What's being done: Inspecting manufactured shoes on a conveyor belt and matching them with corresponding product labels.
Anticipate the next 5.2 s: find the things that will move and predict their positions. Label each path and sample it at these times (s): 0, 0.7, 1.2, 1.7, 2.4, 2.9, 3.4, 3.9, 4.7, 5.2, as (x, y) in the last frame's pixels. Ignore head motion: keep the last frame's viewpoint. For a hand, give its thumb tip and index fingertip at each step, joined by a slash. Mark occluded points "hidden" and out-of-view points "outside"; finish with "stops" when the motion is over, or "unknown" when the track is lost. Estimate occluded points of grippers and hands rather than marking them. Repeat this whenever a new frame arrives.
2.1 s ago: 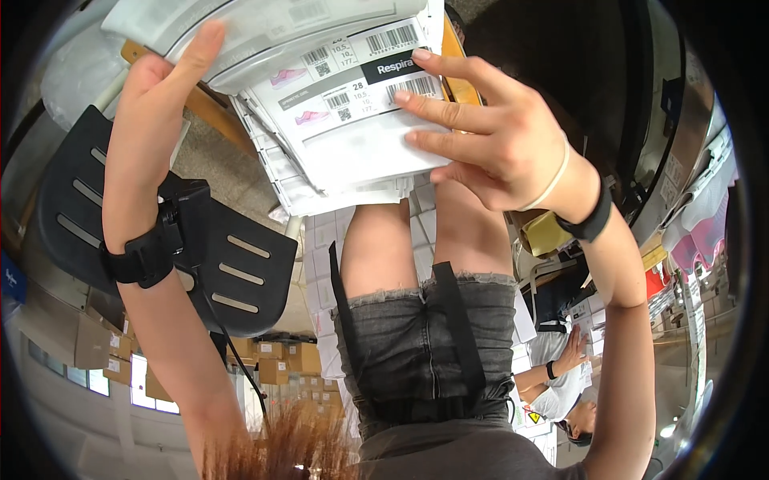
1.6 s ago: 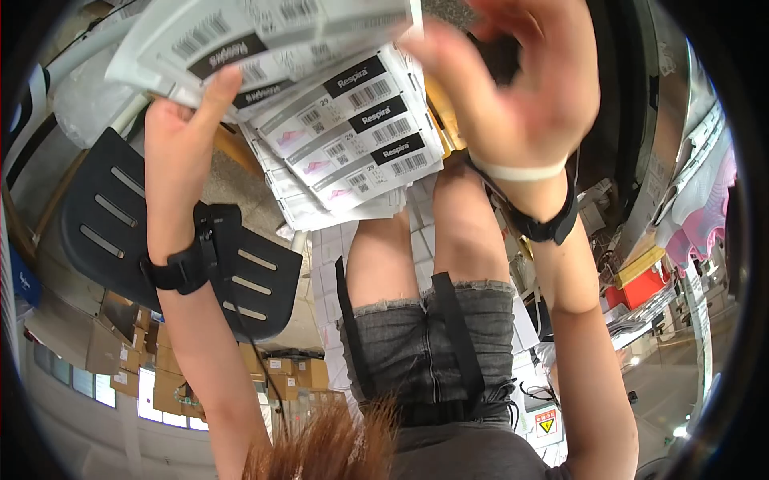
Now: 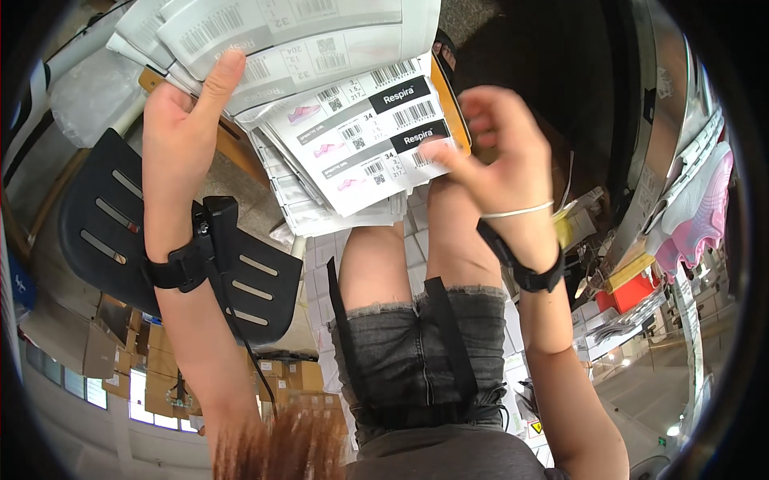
thick stack of shoe label sheets: (318, 84) (310, 82) (367, 132) (301, 79) (300, 80) (308, 78) (312, 83) (289, 83) (285, 84) (276, 47)
left hand: (226, 47)/(233, 78) (265, 90)/(247, 75) (283, 172)/(276, 96) (271, 113)/(245, 86) (244, 108)/(223, 86) (251, 112)/(229, 90) (245, 139)/(222, 87) (234, 105)/(218, 74) (220, 96)/(203, 65) (284, 110)/(258, 75)
right hand: (443, 124)/(471, 104) (545, 25)/(497, 45) (455, 146)/(435, 115) (434, 135)/(459, 120) (417, 120)/(446, 107) (422, 127)/(443, 121) (464, 31)/(397, 44) (408, 113)/(443, 101) (430, 14)/(374, 11) outside

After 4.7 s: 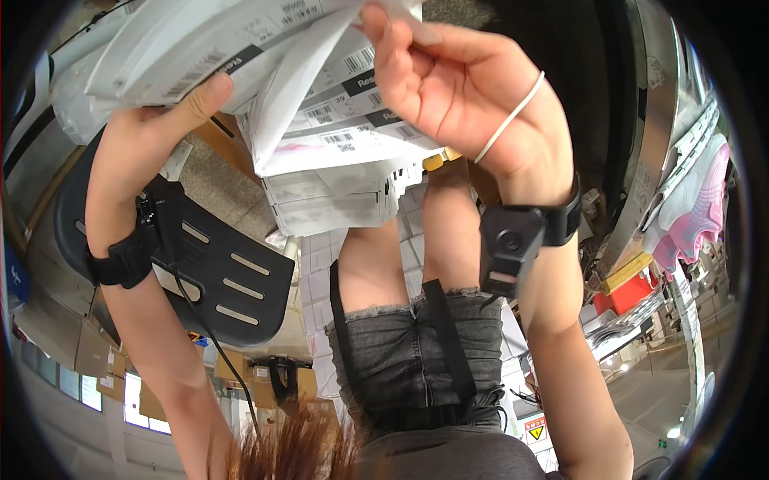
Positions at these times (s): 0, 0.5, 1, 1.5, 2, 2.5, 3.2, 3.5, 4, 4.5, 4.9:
thick stack of shoe label sheets: (282, 78) (276, 44) (264, 91) (217, 206) (294, 127) (283, 118) (298, 124) (293, 128) (305, 129) (301, 138) (311, 146)
left hand: (219, 88)/(204, 60) (281, 104)/(257, 70) (228, 210)/(235, 104) (192, 287)/(164, 201) (315, 194)/(298, 169) (188, 179)/(248, 154) (274, 204)/(260, 161) (262, 211)/(217, 154) (259, 202)/(267, 170) (261, 194)/(252, 180) (278, 224)/(212, 176)
right hand: (424, 11)/(370, 7) outside (328, 220)/(330, 158) (402, 289)/(439, 229) (360, 167)/(390, 107) (357, 142)/(334, 123) (363, 23)/(371, 14) (357, 227)/(380, 228) (385, 53)/(384, 32) (371, 215)/(374, 187) (367, 106)/(362, 81)

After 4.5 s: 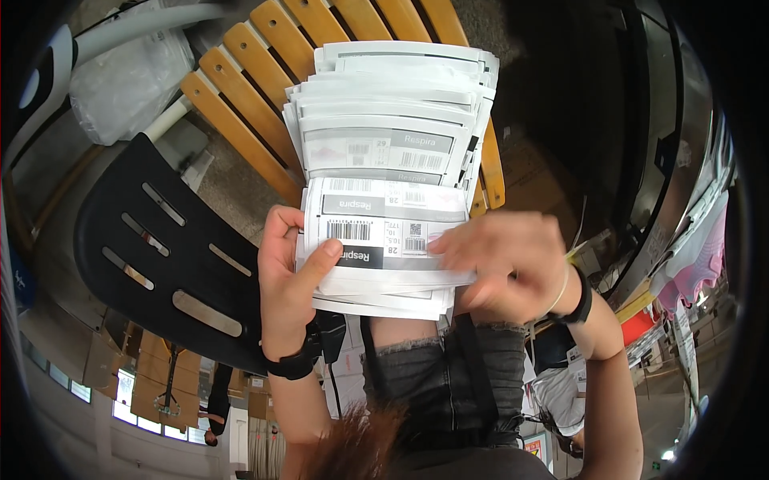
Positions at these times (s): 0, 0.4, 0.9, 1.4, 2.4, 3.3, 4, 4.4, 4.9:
thick stack of shoe label sheets: (384, 192) (392, 205) (421, 232) (406, 223) (396, 225) (398, 229) (234, 268) stops
wooden slat chair with black backrest: (250, 154) (250, 154) (250, 154) (250, 154) (250, 154) (250, 154) (250, 154) (254, 158) (197, 189)
left hand: (330, 240)/(316, 221) (351, 275)/(273, 213) (353, 282)/(362, 185) (359, 293)/(357, 268) (342, 297)/(343, 272) (359, 281)/(340, 248) (287, 353)/(183, 309) (195, 282)/(182, 283) (171, 325)/(173, 323)
right hand: (454, 278)/(459, 253) (452, 169)/(456, 147) (441, 311)/(425, 293) (474, 173)/(489, 134) (474, 196)/(475, 173) (484, 181)/(489, 164) (542, 108)/(524, 94) (473, 82)/(442, 99) (324, 130)/(300, 157)

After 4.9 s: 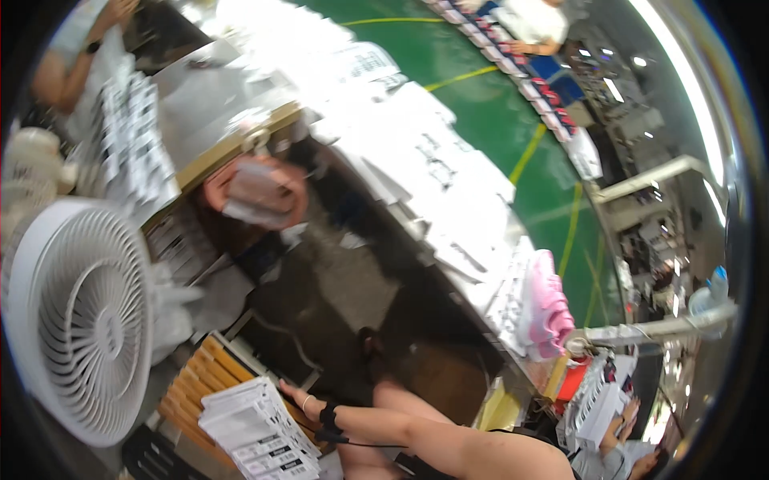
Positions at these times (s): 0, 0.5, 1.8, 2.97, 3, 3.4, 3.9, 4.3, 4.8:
wooden slat chair with black backrest: (192, 420) (184, 443) stops
thin bundle of pink shoe label sheets: (180, 246) (180, 246) (149, 255) (191, 247) (193, 254) (224, 298) (262, 319) (269, 323) (269, 323)
left hand: outside (312, 392)/(286, 381) (258, 341)/(241, 336) (232, 323)/(206, 321) (228, 322)/(201, 322) (245, 328)/(230, 321) (259, 345)/(257, 337) (280, 344)/(268, 342) (284, 342)/(269, 341)
right hand: (268, 388)/(257, 406) (251, 322)/(251, 327) (156, 254)/(159, 244) (210, 226)/(196, 214) (215, 232)/(200, 219) (246, 273)/(231, 252) (300, 313)/(299, 310) (309, 318)/(309, 314) (314, 318)/(310, 312)

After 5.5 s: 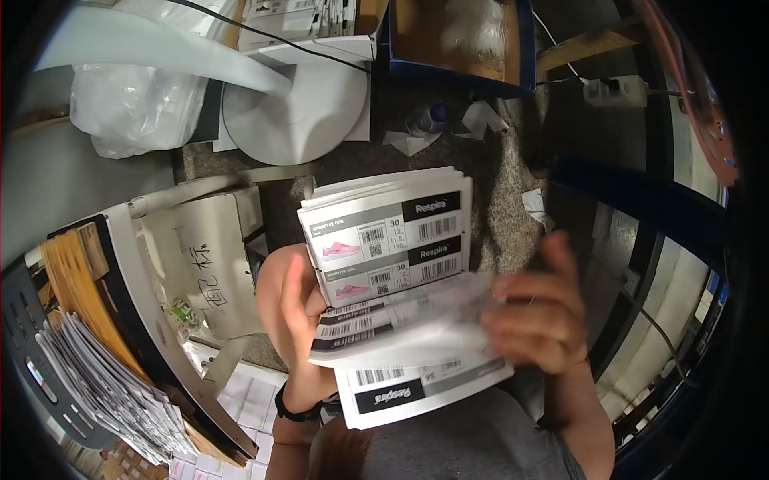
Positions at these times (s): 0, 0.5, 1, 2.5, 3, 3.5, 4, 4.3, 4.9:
thin bundle of pink shoe label sheets: (396, 298) (414, 309) (419, 309) (441, 324) (431, 326) (433, 326) (420, 339) (433, 377) (392, 254)
left hand: (380, 342)/(317, 274) (387, 339)/(378, 328) (390, 337)/(395, 321) (389, 388)/(350, 295) (354, 350)/(358, 348) (346, 347)/(345, 325) (387, 382)/(390, 378) (373, 353)/(317, 282) (332, 301)/(320, 249)
right hand: (489, 329)/(495, 332) (460, 242)/(468, 211) (502, 409)/(500, 387) (552, 293)/(502, 234) (514, 397)/(496, 384) (514, 351)/(520, 348) (494, 252)/(500, 206) (521, 318)/(534, 310) (581, 311)/(509, 212)

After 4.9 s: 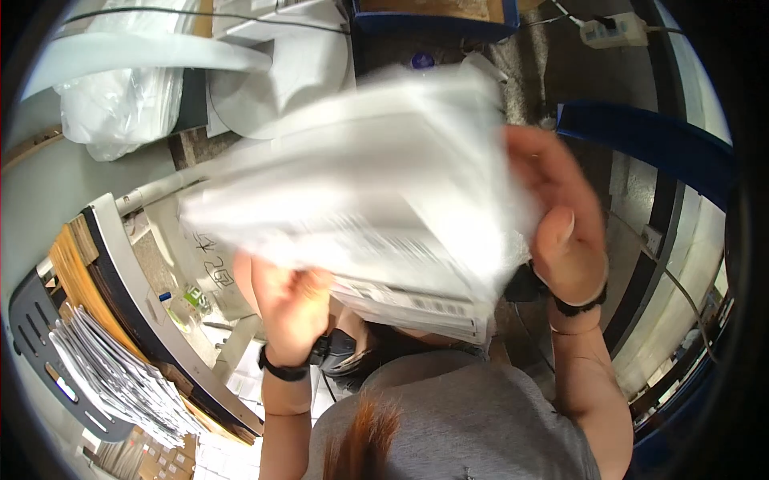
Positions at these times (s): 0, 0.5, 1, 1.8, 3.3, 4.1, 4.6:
thin bundle of pink shoe label sheets: (373, 210) (272, 237) (369, 219) (317, 263) (387, 201) (481, 257) (450, 252)
empty label backing sheets: hidden hidden hidden (403, 319) (500, 199) hidden hidden
left hand: (312, 263)/(299, 212) (304, 220)/(344, 199) (370, 310)/(266, 180) (346, 336)/(331, 190) (365, 238)/(374, 231) (442, 285)/(431, 251) (413, 291)/(418, 278)
right hand: (574, 253)/(487, 148) (442, 350)/(432, 237) (455, 370)/(433, 283) (433, 351)/(419, 312) (537, 248)/(536, 245) (498, 463)/(493, 475) (511, 301)/(529, 270)

